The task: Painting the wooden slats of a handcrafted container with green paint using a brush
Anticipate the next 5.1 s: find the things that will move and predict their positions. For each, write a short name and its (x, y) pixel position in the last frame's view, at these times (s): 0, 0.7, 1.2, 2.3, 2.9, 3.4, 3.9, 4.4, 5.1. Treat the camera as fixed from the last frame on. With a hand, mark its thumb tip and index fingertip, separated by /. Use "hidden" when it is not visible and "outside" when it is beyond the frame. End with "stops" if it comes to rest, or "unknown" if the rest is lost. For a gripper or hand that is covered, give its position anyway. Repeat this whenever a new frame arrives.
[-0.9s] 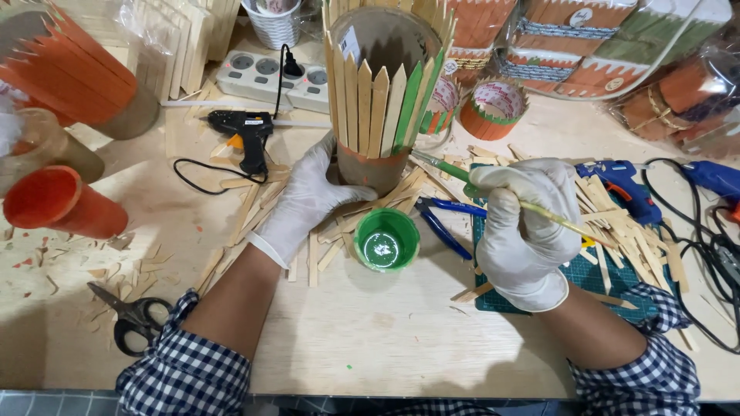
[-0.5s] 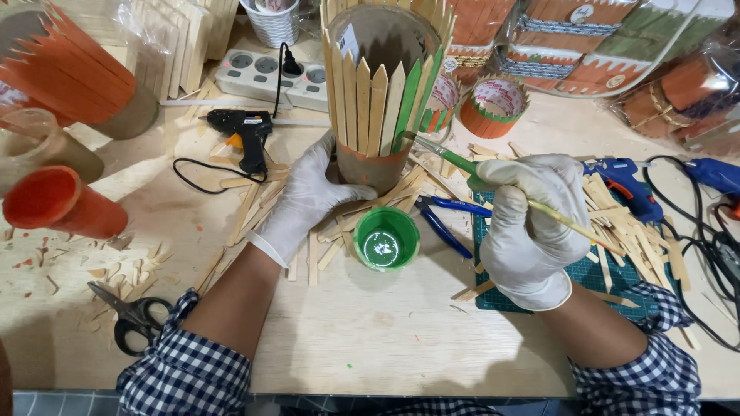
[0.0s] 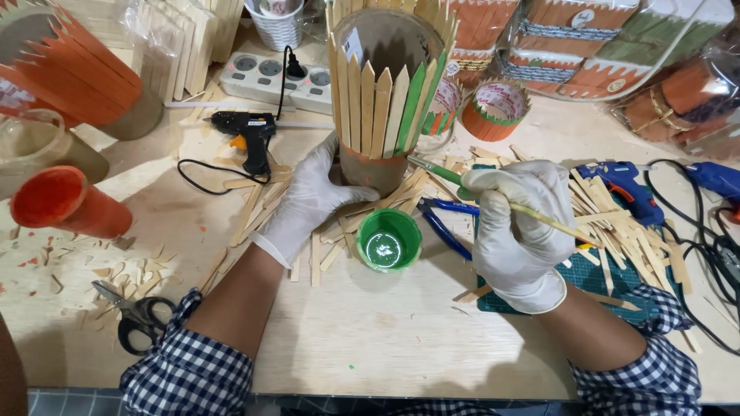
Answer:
paintbrush with green and yellow handle: (504, 202) (521, 212) (504, 201) (526, 204) (505, 203) (515, 207) (496, 202) (506, 206) (510, 205)
left hand: (398, 198)/(368, 151) (395, 194)/(371, 142) (394, 200)/(370, 152) (378, 198)/(363, 136) (394, 200)/(367, 152) (393, 200)/(367, 144) (399, 199)/(369, 155) (391, 184)/(368, 148) (394, 199)/(369, 154)
right hand: (481, 187)/(479, 183) (504, 189)/(504, 184) (482, 185)/(480, 181) (525, 195)/(505, 185) (477, 183)/(478, 182) (497, 186)/(491, 187) (470, 179)/(475, 179) (481, 175)/(491, 173) (503, 188)/(495, 179)

